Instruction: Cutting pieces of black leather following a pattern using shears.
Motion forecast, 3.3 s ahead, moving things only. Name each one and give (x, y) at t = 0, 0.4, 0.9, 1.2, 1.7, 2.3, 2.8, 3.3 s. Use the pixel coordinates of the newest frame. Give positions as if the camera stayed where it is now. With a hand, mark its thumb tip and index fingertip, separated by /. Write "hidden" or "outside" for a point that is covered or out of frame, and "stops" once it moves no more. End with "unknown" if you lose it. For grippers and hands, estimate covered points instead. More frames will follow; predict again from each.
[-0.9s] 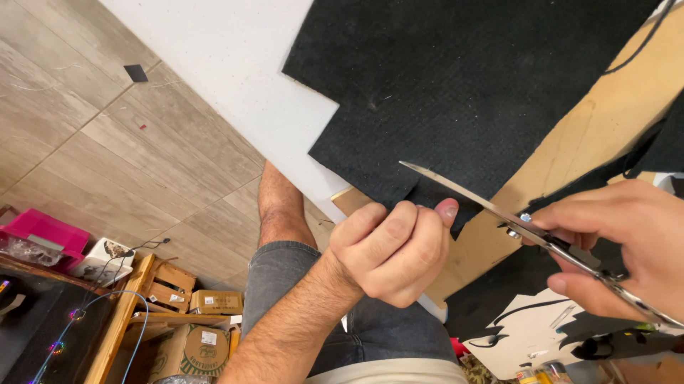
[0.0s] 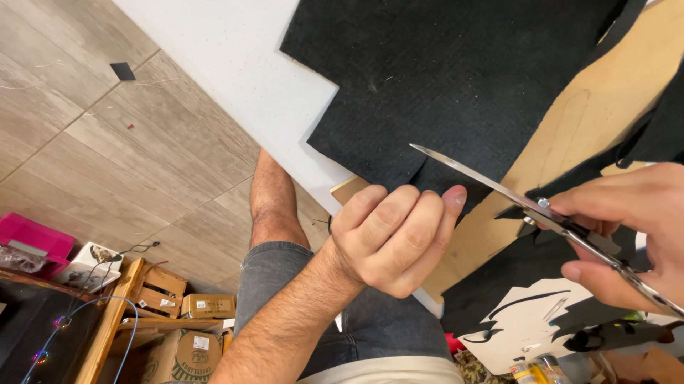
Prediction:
metal shears: (550, 219) (550, 219) (550, 214) (546, 219) (541, 210) (532, 204) (524, 195) (511, 189)
large black leather sheet: (449, 83) (448, 84) (446, 88) (441, 88) (446, 85) (438, 82) (439, 84) (427, 87)
left hand: (456, 186)/(452, 198) (456, 188)/(447, 202) (455, 193)/(445, 207) (458, 195)/(448, 211) (461, 197)/(451, 211) (464, 200)/(453, 213) (465, 200)/(455, 215) (459, 200)/(452, 211)
right hand: (583, 270)/(553, 220) (582, 270)/(550, 219) (583, 257)/(556, 218) (580, 262)/(553, 220) (578, 247)/(544, 214) (573, 245)/(538, 209) (570, 234)/(529, 209) (558, 235)/(525, 203)

